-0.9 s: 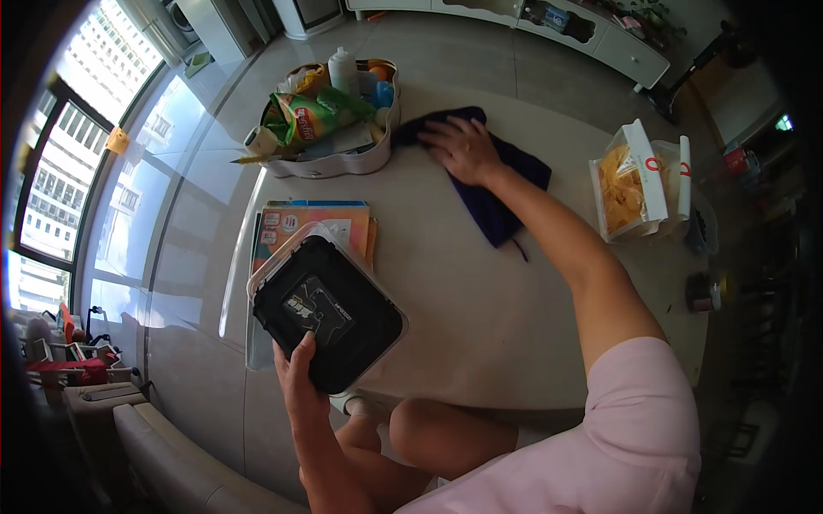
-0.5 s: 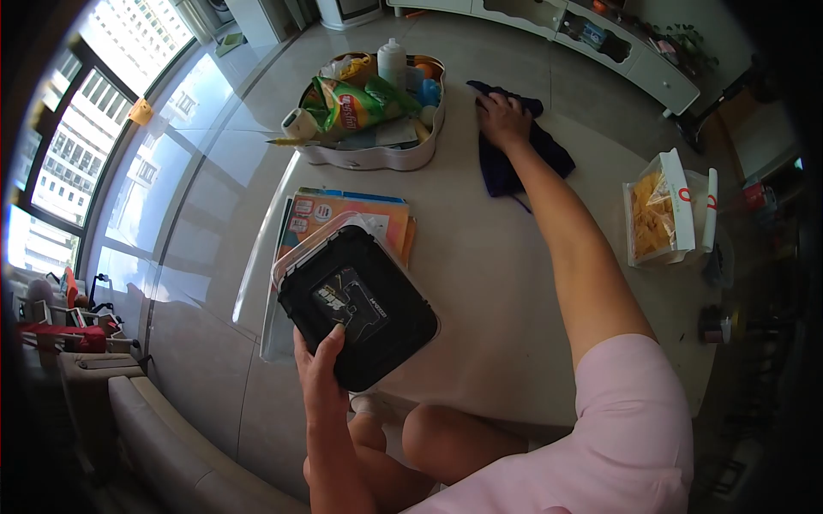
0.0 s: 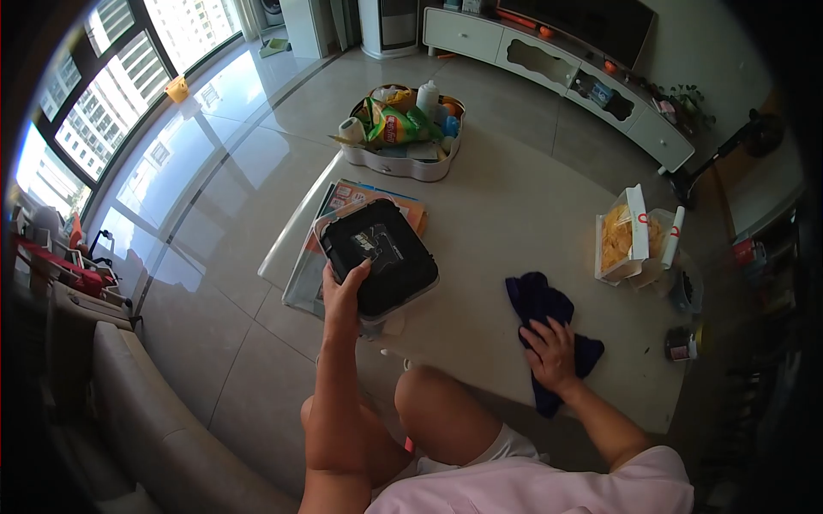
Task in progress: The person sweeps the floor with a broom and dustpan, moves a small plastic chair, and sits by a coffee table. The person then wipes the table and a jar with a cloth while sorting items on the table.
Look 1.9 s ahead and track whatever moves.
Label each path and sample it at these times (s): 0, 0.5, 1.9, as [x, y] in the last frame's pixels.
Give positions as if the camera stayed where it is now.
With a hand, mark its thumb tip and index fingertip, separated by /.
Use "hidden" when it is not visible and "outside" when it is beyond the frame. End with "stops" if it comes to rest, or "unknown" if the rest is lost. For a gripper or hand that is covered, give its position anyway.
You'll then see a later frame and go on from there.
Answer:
dark blue cloth: [550, 337] [552, 356] [552, 356]
black plastic food container: [378, 258] [410, 266] [488, 156]
left hand: [365, 265]/[352, 252] [376, 289]/[374, 255] [394, 266]/[385, 252]
right hand: [528, 350]/[525, 329] [463, 303]/[457, 266] [532, 168]/[544, 164]

